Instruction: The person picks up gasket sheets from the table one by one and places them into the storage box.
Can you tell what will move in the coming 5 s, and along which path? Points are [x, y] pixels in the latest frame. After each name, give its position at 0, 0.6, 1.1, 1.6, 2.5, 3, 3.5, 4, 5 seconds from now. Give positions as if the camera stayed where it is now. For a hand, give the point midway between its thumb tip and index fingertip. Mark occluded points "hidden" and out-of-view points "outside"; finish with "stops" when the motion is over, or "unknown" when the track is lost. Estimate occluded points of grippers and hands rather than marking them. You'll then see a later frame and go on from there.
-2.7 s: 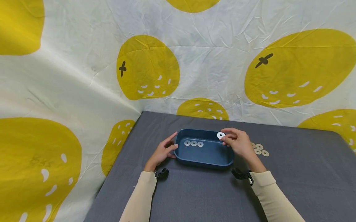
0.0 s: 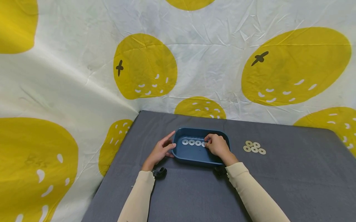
round metal gasket: [262, 151] [262, 151] [262, 151] [262, 151] [262, 151] [263, 151] [262, 151] [263, 150] [264, 140]
right hand: [209, 142] [213, 133] [256, 132] [266, 146] [268, 152] [269, 152] [268, 152] [267, 151] [267, 140]

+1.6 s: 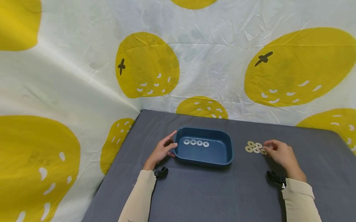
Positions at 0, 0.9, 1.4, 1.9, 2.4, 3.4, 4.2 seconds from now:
round metal gasket: [264, 152] [264, 152] [265, 152] [265, 152] [265, 151] [266, 141] [261, 137]
right hand: [269, 147] [270, 153] [271, 153] [270, 153] [270, 152] [269, 141] [265, 138]

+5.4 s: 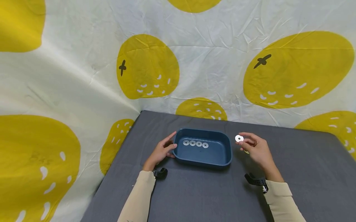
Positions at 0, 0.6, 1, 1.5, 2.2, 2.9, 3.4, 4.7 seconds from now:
round metal gasket: [239, 139] [226, 139] [221, 136] [214, 139] [212, 143] [211, 145] stops
right hand: [244, 139] [230, 139] [224, 136] [218, 139] [215, 143] [215, 145] [215, 143] [216, 141]

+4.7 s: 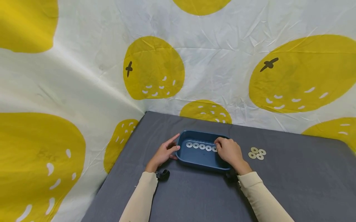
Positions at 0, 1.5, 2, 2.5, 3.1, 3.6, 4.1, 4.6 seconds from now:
round metal gasket: [262, 152] [262, 152] [263, 152] [263, 154] [264, 153] [267, 154] [268, 156] [257, 146]
right hand: [220, 143] [266, 150] [268, 153] [270, 154] [270, 154] [271, 154] [272, 157] [261, 145]

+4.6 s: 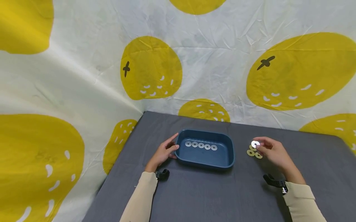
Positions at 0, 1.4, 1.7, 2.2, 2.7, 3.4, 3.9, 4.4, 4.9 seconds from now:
round metal gasket: [255, 144] [214, 144] [207, 143] [196, 141] [189, 141] [189, 151] stops
right hand: [259, 143] [218, 143] [212, 142] [200, 141] [193, 140] [192, 150] [192, 144] [241, 138] [265, 150]

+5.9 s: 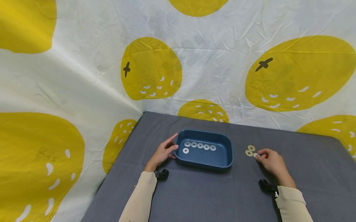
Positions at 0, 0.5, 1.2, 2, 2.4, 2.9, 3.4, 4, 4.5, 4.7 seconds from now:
round metal gasket: [256, 155] [258, 156] [258, 156] [244, 145] [234, 145] [224, 146] [214, 149] [201, 142] [196, 141] [193, 143]
right hand: [262, 156] [263, 157] [260, 155] [248, 146] [239, 146] [228, 147] [217, 149] [204, 142] [199, 140] [197, 142]

